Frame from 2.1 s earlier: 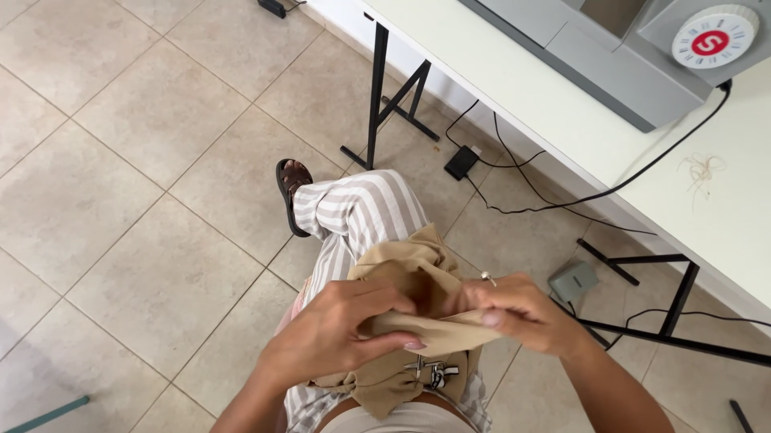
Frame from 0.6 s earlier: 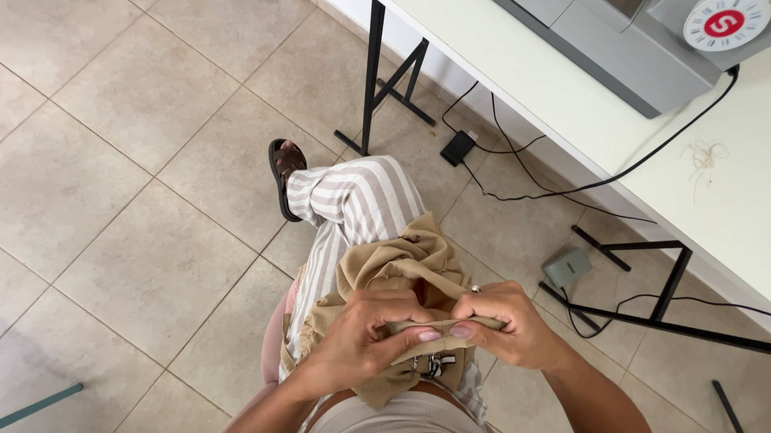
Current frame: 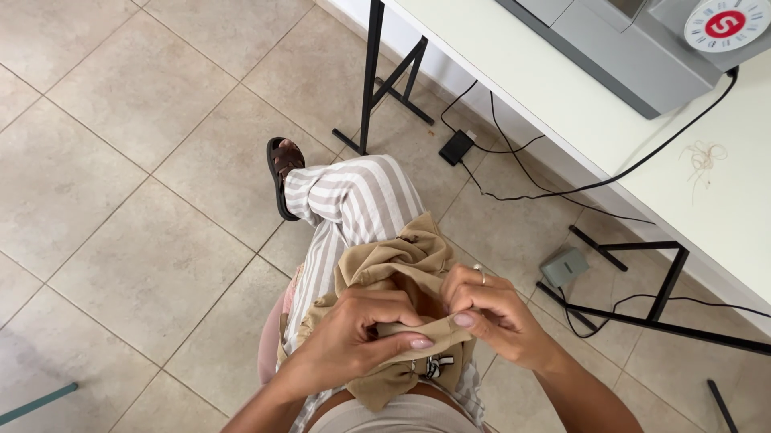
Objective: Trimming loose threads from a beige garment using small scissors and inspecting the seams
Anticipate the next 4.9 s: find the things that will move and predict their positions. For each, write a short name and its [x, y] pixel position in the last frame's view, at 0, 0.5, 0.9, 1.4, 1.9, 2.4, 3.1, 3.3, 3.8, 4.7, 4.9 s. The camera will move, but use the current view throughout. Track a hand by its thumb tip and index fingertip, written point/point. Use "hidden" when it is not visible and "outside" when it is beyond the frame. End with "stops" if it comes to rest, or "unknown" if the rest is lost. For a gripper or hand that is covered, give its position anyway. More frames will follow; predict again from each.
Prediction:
beige garment: [392, 295] [387, 288] [390, 289] [390, 291] [418, 297] [425, 287] [402, 306] [405, 315] [405, 316] [393, 297] [403, 308]
left hand: [433, 343]/[432, 343] [424, 311]/[426, 327] [427, 323]/[436, 325] [422, 317]/[431, 327] [419, 331]/[434, 320] [397, 313]/[423, 317] [425, 336]/[423, 314] [422, 312]/[429, 294] [406, 292]/[402, 306] [431, 314]/[448, 326] [403, 288]/[399, 319]
right hand: [456, 317]/[465, 331] [435, 300]/[435, 295] [432, 321]/[443, 312] [462, 324]/[464, 321] [743, 153]/[737, 156] [757, 163]/[738, 140] [447, 312]/[454, 309] [451, 307]/[464, 297] [453, 289]/[462, 299] [437, 320]/[454, 310] [530, 289]/[515, 292]

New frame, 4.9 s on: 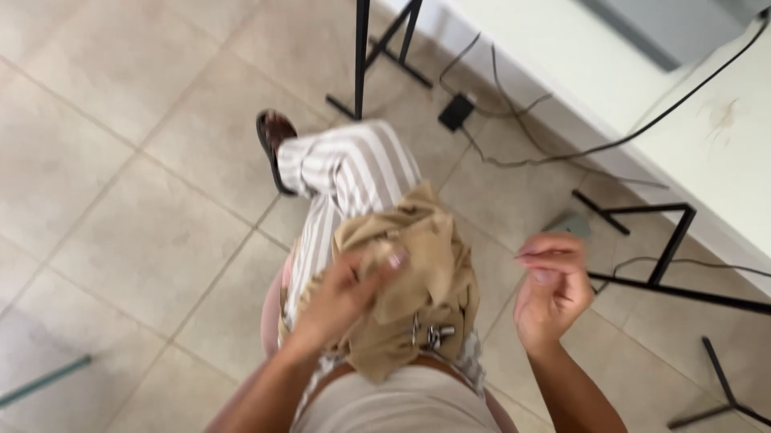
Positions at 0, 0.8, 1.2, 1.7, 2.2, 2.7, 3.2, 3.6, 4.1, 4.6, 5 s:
beige garment: [404, 286] [397, 294] [391, 295] [392, 295] [386, 302] [390, 298] [391, 307] [393, 300] [394, 298] [389, 298] [388, 292]
small metal scissors with ribbon: [431, 334] [457, 327] [471, 323] [479, 291] [457, 278] [489, 275] [456, 288] [489, 276] [409, 340] stops
left hand: [402, 266]/[400, 297] [400, 257]/[391, 279] [401, 266]/[404, 256] [412, 263]/[414, 251] [421, 257]/[421, 244] [415, 259]/[415, 237] [425, 258]/[426, 244] [416, 261]/[417, 246] [415, 265]/[433, 255] [405, 292]/[393, 293] [410, 295]/[393, 303]
right hand: [537, 262]/[521, 265] [474, 330]/[466, 317] [463, 314]/[452, 334] [487, 296]/[477, 275] [478, 279]/[462, 259] [502, 266]/[495, 251] [469, 287]/[461, 265] [503, 274]/[497, 257] [436, 320]/[431, 308] [440, 273]/[440, 287] [432, 279]/[439, 292]

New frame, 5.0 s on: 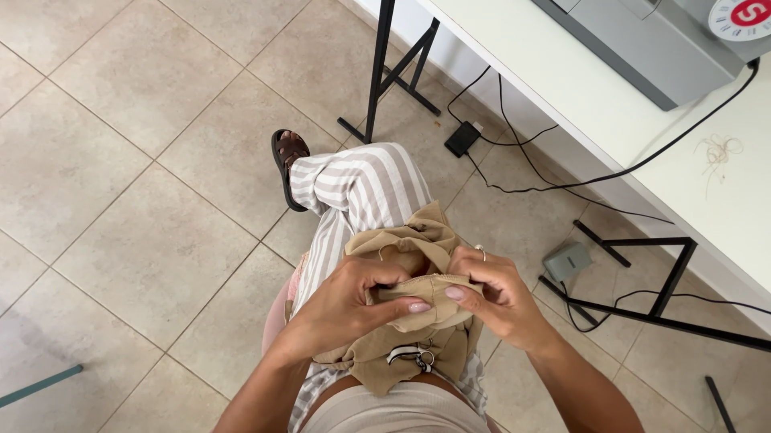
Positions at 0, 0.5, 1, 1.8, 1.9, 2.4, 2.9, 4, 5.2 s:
beige garment: [404, 301] [402, 306] [394, 302] [404, 301] [413, 300] [423, 296] [432, 271] [415, 252] [401, 256]
left hand: [426, 303]/[409, 310] [407, 292]/[412, 301] [351, 255]/[336, 308] [396, 298]/[363, 307] [402, 285]/[371, 283] [400, 268]/[394, 259] [455, 317]/[440, 319] [379, 283]/[394, 249] [401, 307]/[436, 291]
right hand: [446, 291]/[451, 304] [477, 295]/[468, 308] [495, 288]/[504, 299] [511, 241]/[490, 257] [505, 239]/[492, 250] [757, 159]/outside [448, 334]/[435, 306] [420, 292]/[441, 244] [429, 288]/[426, 250]

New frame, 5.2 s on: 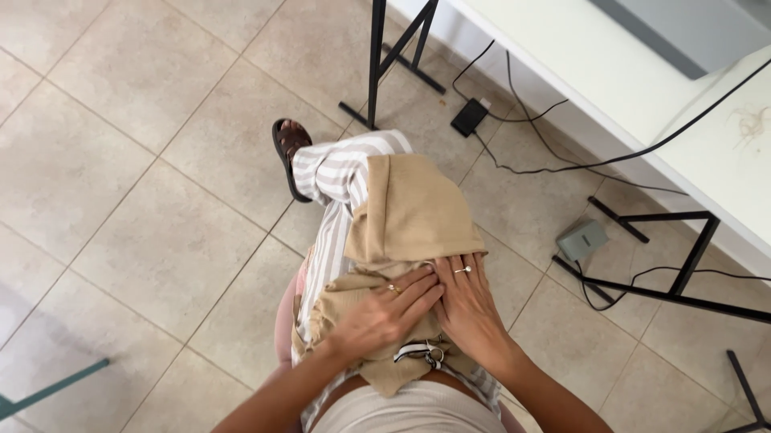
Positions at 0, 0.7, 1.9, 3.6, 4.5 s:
beige garment: [404, 253] [414, 273] [397, 289] [413, 190] [434, 338]
left hand: [406, 305]/[442, 289] [391, 232]/[393, 205] [347, 180]/[350, 148] [458, 135]/[431, 72] [202, 222]/[261, 183]
right hand: [435, 285]/[430, 246] [459, 240]/[471, 228] [492, 254]/[495, 255] outside [405, 352]/[411, 307]

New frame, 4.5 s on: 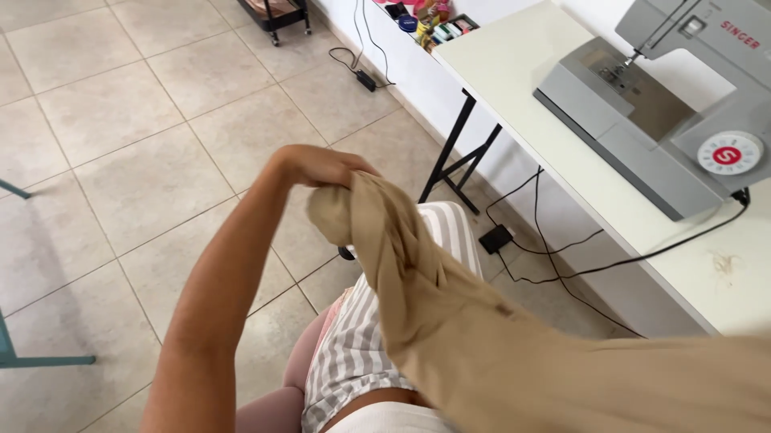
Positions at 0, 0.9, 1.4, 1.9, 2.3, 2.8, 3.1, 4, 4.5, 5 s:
beige garment: [470, 331] [473, 311] [490, 312] [469, 314] [461, 307] [463, 303] [463, 296] [467, 283] [462, 265] [461, 270]
small metal scissors with ribbon: hidden [539, 326] [541, 319] [543, 312] [544, 307] [510, 344] [484, 346] [492, 361] [499, 325] [497, 329]
left hand: [355, 188]/[385, 186] [494, 251]/[498, 219] [442, 292]/[448, 313] [485, 267]/[498, 264] [457, 275]/[469, 277] [461, 287]/[456, 283] [459, 297]/[467, 276] [465, 287]/[476, 270] [468, 298]/[488, 273] [467, 300]/[485, 279]
right hand: [436, 356]/[449, 318] [487, 340]/[503, 300] [629, 264]/[612, 259] [520, 287]/[504, 284] [510, 298]/[504, 298] [500, 315]/[503, 315] [467, 324]/[477, 320] [469, 381]/[472, 344] [503, 332]/[467, 329] [510, 334]/[460, 325]

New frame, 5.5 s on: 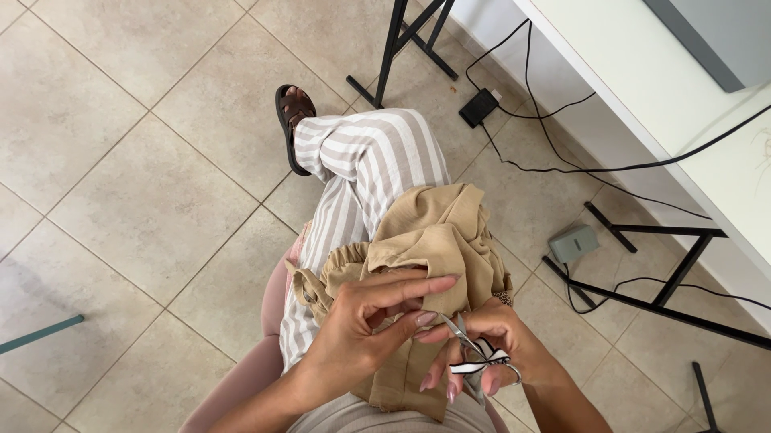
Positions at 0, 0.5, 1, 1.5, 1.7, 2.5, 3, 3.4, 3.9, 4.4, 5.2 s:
beige garment: [416, 271] [416, 271] [416, 271] [418, 272] [418, 272] [422, 272] [427, 284] [388, 287] [419, 275] [427, 271] [403, 271]
small metal scissors with ribbon: [475, 355] [479, 353] [482, 349] [484, 348] [484, 348] [472, 349] [510, 327] [450, 259] [507, 282] [482, 331] [492, 330]
left hand: [428, 314]/[451, 283] [431, 319]/[455, 286] [430, 320]/[455, 287] [430, 319]/[456, 288] [436, 320]/[459, 287] [440, 321]/[458, 285] [430, 308]/[435, 264] [258, 310]/[191, 191] [404, 280]/[390, 262] [395, 290]/[366, 222] [438, 299]/[450, 309]
right hand: [489, 387]/[425, 343] [496, 386]/[427, 347] [500, 380]/[428, 348] [499, 377]/[430, 347] [503, 381]/[432, 350] [472, 389]/[432, 356] [464, 337]/[480, 320] [452, 238]/[446, 252] [488, 260]/[509, 265] [460, 312]/[485, 323] [482, 301]/[499, 313]

